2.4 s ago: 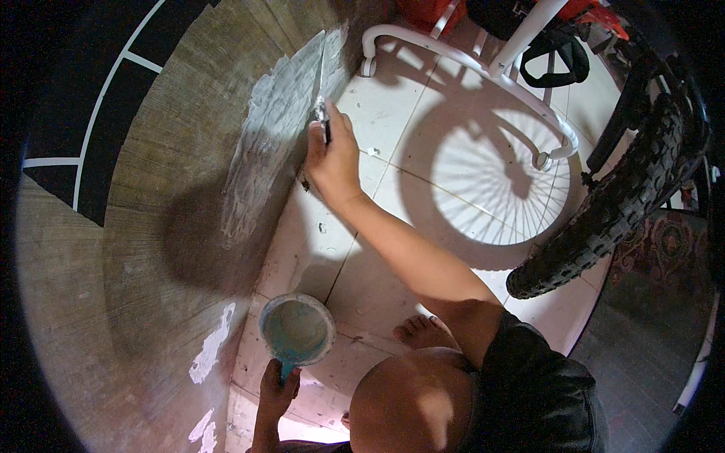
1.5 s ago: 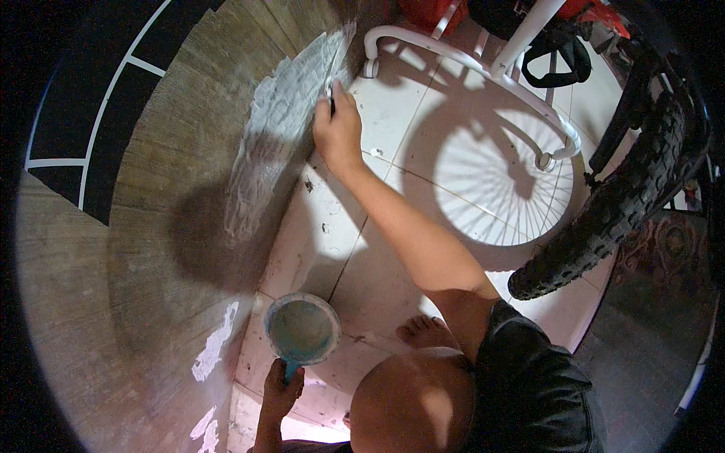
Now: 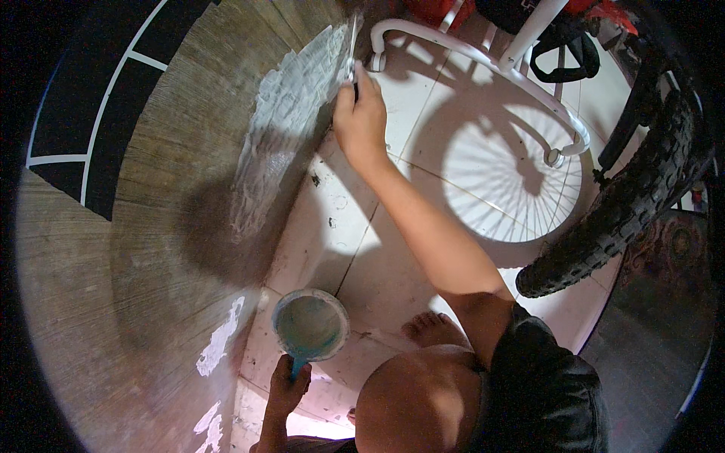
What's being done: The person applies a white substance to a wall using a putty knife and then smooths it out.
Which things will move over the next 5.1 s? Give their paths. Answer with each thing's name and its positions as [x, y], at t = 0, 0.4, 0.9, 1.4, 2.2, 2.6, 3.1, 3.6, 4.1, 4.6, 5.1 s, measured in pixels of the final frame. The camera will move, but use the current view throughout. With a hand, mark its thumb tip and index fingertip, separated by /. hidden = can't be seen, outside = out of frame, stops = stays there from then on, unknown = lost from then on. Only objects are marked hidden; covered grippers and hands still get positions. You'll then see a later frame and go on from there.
putty knife with black handle: [352, 68] [336, 77] [357, 68] [353, 78] [333, 105] [315, 124] [322, 129] [327, 203] [334, 275] [334, 280] [340, 269]
blue plastic scoop of white putty: [309, 326] [308, 327] [312, 328] [312, 329] [310, 316] [316, 293] [315, 293] [311, 283] [322, 279] [324, 281] [308, 278]
left hand: [307, 366]/[300, 368] [307, 366]/[300, 369] [309, 368]/[302, 369] [310, 369]/[303, 369] [308, 359]/[301, 360] [314, 338]/[308, 338] [315, 337]/[311, 337] [317, 333]/[308, 326] [326, 332]/[310, 320] [329, 333]/[312, 321] [319, 330]/[311, 323]
right hand: [344, 84]/[357, 63] [331, 99]/[345, 74] [344, 89]/[358, 71] [347, 99]/[359, 82] [328, 121]/[345, 95] [315, 143]/[328, 121] [326, 144]/[335, 125] [385, 231]/[372, 215] [357, 283]/[355, 269] [349, 282]/[348, 272] [373, 249]/[368, 257]

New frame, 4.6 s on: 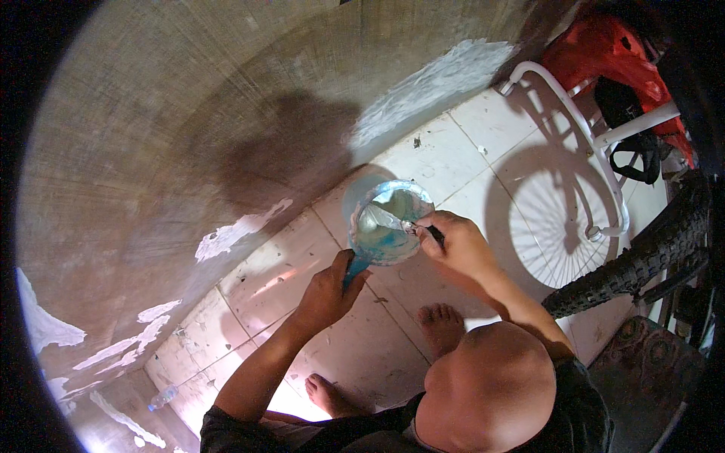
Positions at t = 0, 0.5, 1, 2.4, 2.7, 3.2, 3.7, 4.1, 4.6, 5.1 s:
putty knife with black handle: [404, 225] [418, 217] [515, 119] [489, 75] [483, 70] [479, 76] [477, 75] [510, 61] [509, 62] [497, 78]
blue plastic scoop of white putty: [389, 224] [374, 215] [365, 224] [317, 264] [323, 264] [331, 262] stops
left hand: [365, 276]/[352, 257] [358, 267]/[349, 259] [348, 271]/[339, 273] [304, 322]/[294, 319] [309, 319]/[299, 318] [314, 316]/[305, 314] stops
right hand: [419, 233]/[420, 225] [458, 213]/[448, 219] [526, 155]/[510, 148] [474, 84]/[487, 79] [472, 79]/[484, 74] [466, 85]/[478, 79] [465, 83]/[481, 77] [493, 68]/[508, 65] [496, 71]/[509, 68] [481, 87]/[495, 81]

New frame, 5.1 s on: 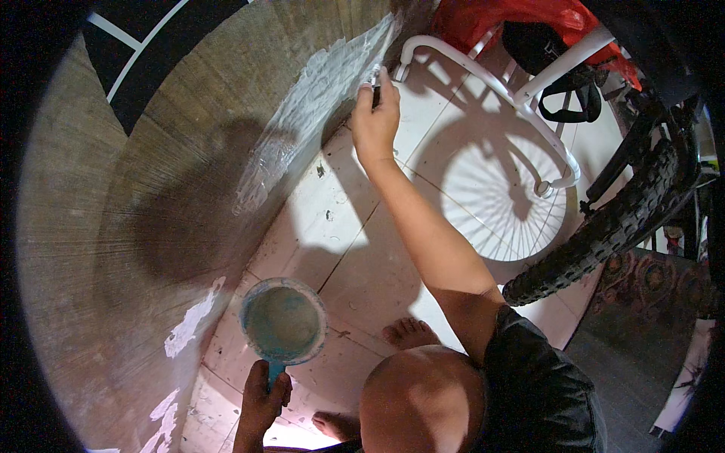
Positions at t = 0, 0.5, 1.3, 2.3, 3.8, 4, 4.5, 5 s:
putty knife with black handle: [377, 71] [368, 91] [357, 93] [376, 91] [368, 101] [331, 132] [341, 126] [338, 130]
right hand: [361, 90]/[378, 74] [353, 111]/[369, 92] [344, 104]/[360, 92] [365, 105]/[377, 92] [355, 120]/[368, 105] [322, 152]/[337, 133] [335, 146]/[346, 129] [324, 148]/[339, 135]

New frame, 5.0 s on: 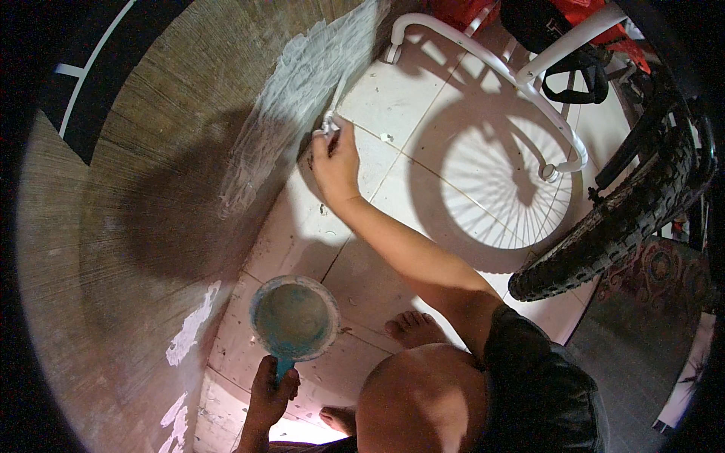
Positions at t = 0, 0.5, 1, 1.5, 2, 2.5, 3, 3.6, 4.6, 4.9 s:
putty knife with black handle: [330, 118] [360, 107] [371, 62] [354, 85] [382, 84] [376, 60] [369, 55] [374, 81] [347, 83] [359, 93]
right hand: [316, 138]/[332, 123] [349, 117]/[360, 106] [359, 73]/[372, 64] [345, 101]/[358, 85] [381, 100]/[372, 99] [368, 68]/[365, 75] [358, 64]/[367, 57] [370, 91]/[364, 91] [350, 95]/[358, 80] [351, 114]/[360, 98]

